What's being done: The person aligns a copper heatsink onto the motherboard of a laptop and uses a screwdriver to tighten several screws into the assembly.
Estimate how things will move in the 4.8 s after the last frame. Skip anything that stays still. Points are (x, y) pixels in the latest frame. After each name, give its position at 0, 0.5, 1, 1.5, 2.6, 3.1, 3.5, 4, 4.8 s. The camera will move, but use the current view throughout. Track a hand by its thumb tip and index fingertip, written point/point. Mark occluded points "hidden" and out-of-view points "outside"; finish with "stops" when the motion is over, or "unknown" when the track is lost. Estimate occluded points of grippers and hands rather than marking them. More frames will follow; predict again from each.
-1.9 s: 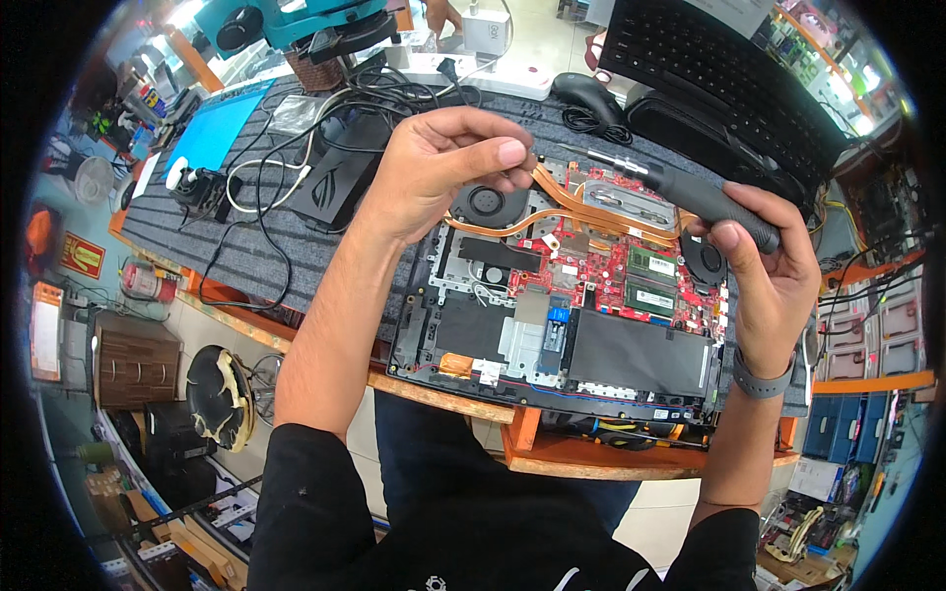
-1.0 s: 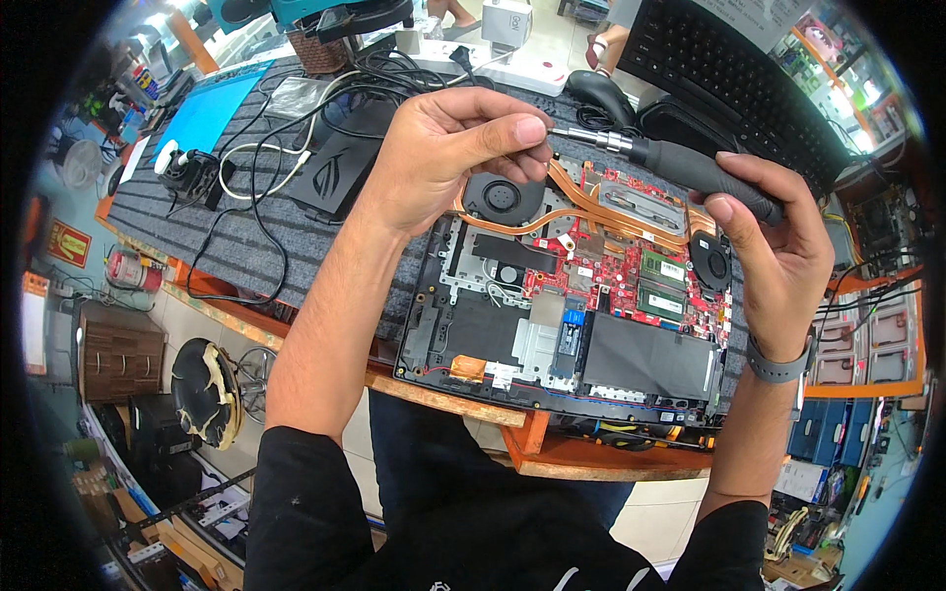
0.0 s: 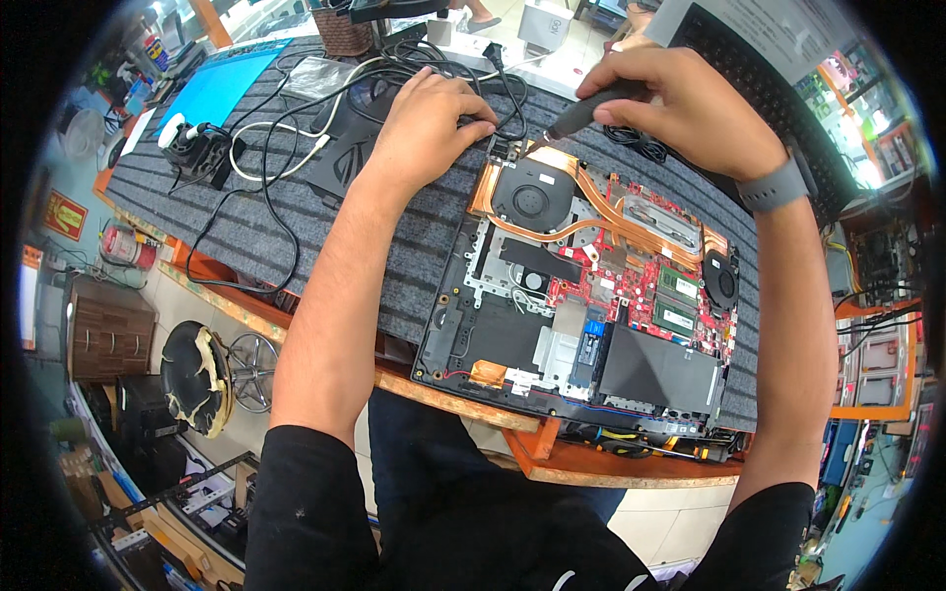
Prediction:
dark grey screwdriver: (579, 112) (551, 110) (539, 117) (531, 123) (531, 109) (538, 107) (535, 121) (531, 100) (540, 4)
left hand: (487, 126)/(483, 118) (469, 117)/(466, 110) (472, 120)/(467, 115) (513, 95)/(520, 82) (477, 94)/(477, 84) (474, 85)/(483, 73) (471, 85)/(479, 70) (466, 79)/(473, 67) (447, 55)/(453, 43)
right hand: (607, 112)/(594, 91) (565, 110)/(547, 86) (553, 96)/(572, 75) (540, 102)/(547, 76) (493, 111)/(535, 90) (515, 101)/(549, 86) (554, 107)/(548, 76) (538, 95)/(538, 71) outside

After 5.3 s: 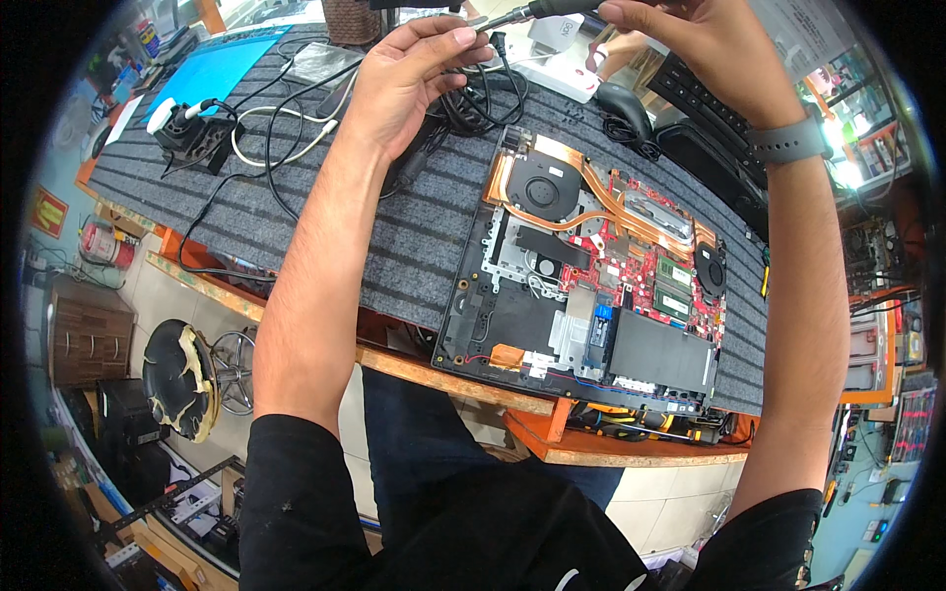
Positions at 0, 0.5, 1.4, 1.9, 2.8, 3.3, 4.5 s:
dark grey screwdriver: (562, 6) (605, 49) (555, 151) (535, 167) (526, 169) (533, 164) (534, 170)
left hand: (463, 39)/(467, 26) (500, 53)/(510, 44) (471, 31)/(499, 40) (505, 79)/(507, 75) (546, 124)/(555, 109) (546, 107)/(556, 90) (493, 75)/(498, 68)
right hand: outside (623, 45)/(617, 38) (568, 154)/(555, 129) (534, 150)/(550, 115) (541, 152)/(526, 119) (531, 154)/(528, 121) (528, 161)/(545, 128)

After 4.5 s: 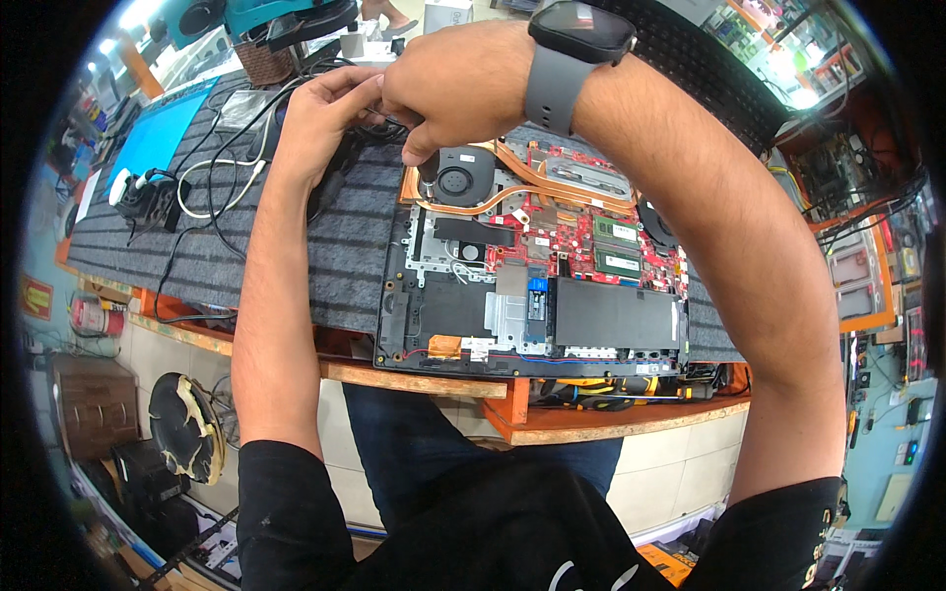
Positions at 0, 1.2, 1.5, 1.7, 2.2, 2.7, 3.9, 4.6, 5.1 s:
dark grey screwdriver: (429, 164) (627, 201) (624, 202) (621, 196) (700, 208) (688, 207) (679, 194) stops
left hand: (383, 85)/(391, 76) (513, 172)/(512, 171) (518, 174)/(515, 172) (516, 158)/(521, 146) (447, 100)/(462, 99) (453, 104)/(463, 104) (452, 117)/(449, 111) (453, 110)/(446, 104) (462, 94)/(459, 86)
right hand: (419, 157)/(433, 121) (649, 234)/(661, 199) (647, 225)/(656, 197) (650, 214)/(653, 189) (718, 215)/(718, 193) (702, 210)/(700, 193) (678, 186)/(685, 176) (675, 190)/(697, 184) (684, 194)/(691, 182)

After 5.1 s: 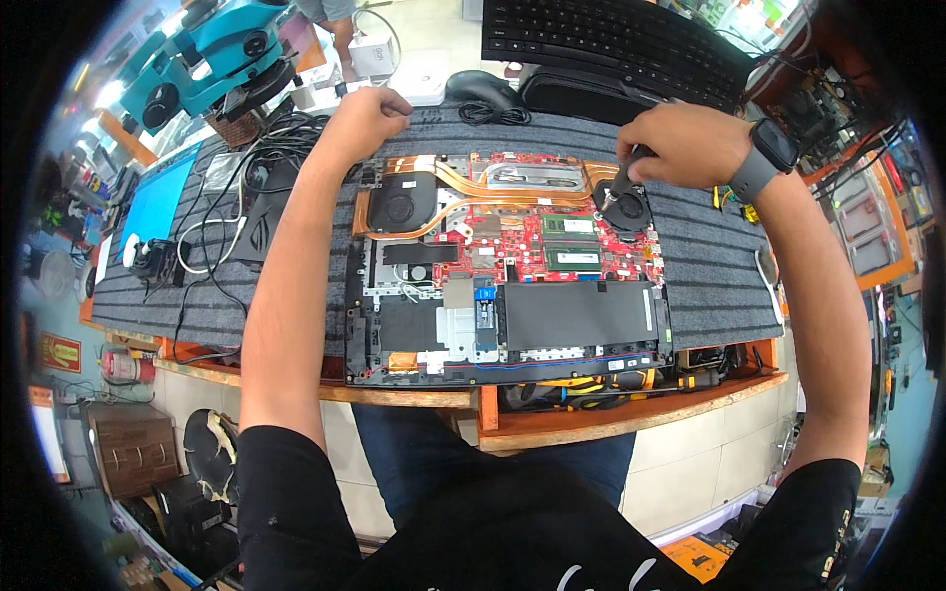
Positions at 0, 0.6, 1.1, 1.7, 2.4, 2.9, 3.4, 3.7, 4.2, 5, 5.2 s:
dark grey screwdriver: (625, 174) (534, 116) (491, 105) (610, 111) (681, 159) (661, 157) stops
left hand: (405, 122)/(403, 114) (403, 138)/(418, 129) (361, 123)/(383, 113) (362, 114)/(391, 94) (318, 112)/(361, 101) (324, 112)/(367, 102) (412, 123)/(402, 120) (411, 142)/(403, 135) (392, 125)/(389, 120) (363, 131)/(365, 121) (364, 130)/(367, 119)
right hand: (635, 173)/(643, 158) (569, 128)/(563, 102) (520, 119)/(514, 89) (633, 123)/(626, 104) (688, 167)/(679, 145) (669, 150)/(678, 135) (663, 151)/(683, 137) (667, 144)/(686, 139) (655, 144)/(673, 140) stops

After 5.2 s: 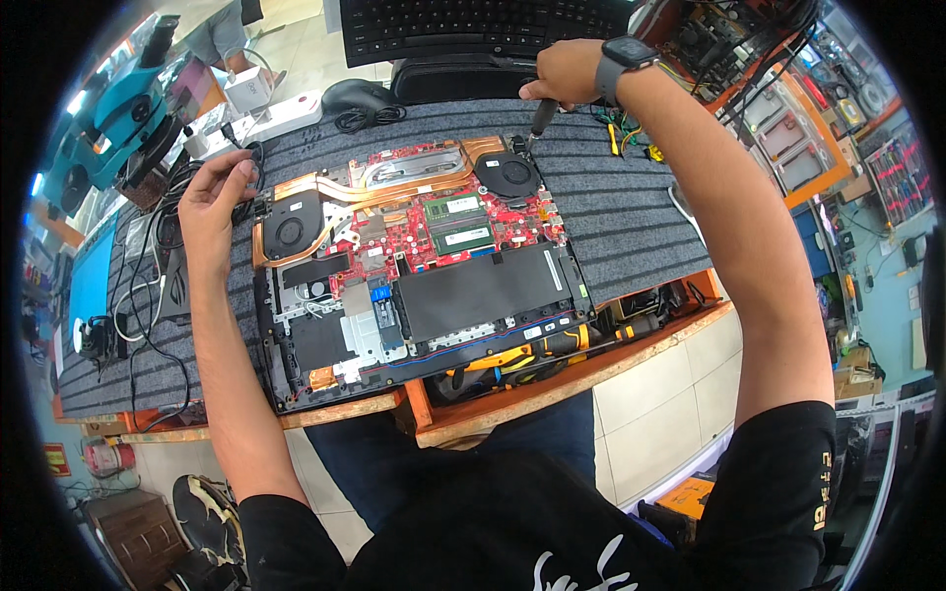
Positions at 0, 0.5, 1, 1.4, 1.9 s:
dark grey screwdriver: (544, 114) (540, 119) (560, 193) (606, 357) (634, 430)
left hand: (245, 165)/(247, 154) (249, 165)/(252, 156) (347, 218)/(345, 210) (498, 389)/(496, 374) (541, 464)/(541, 453)
right hand: (536, 106)/(556, 95) (534, 110)/(550, 96) (587, 212)/(577, 177) (626, 370)/(625, 339) (654, 436)/(664, 417)

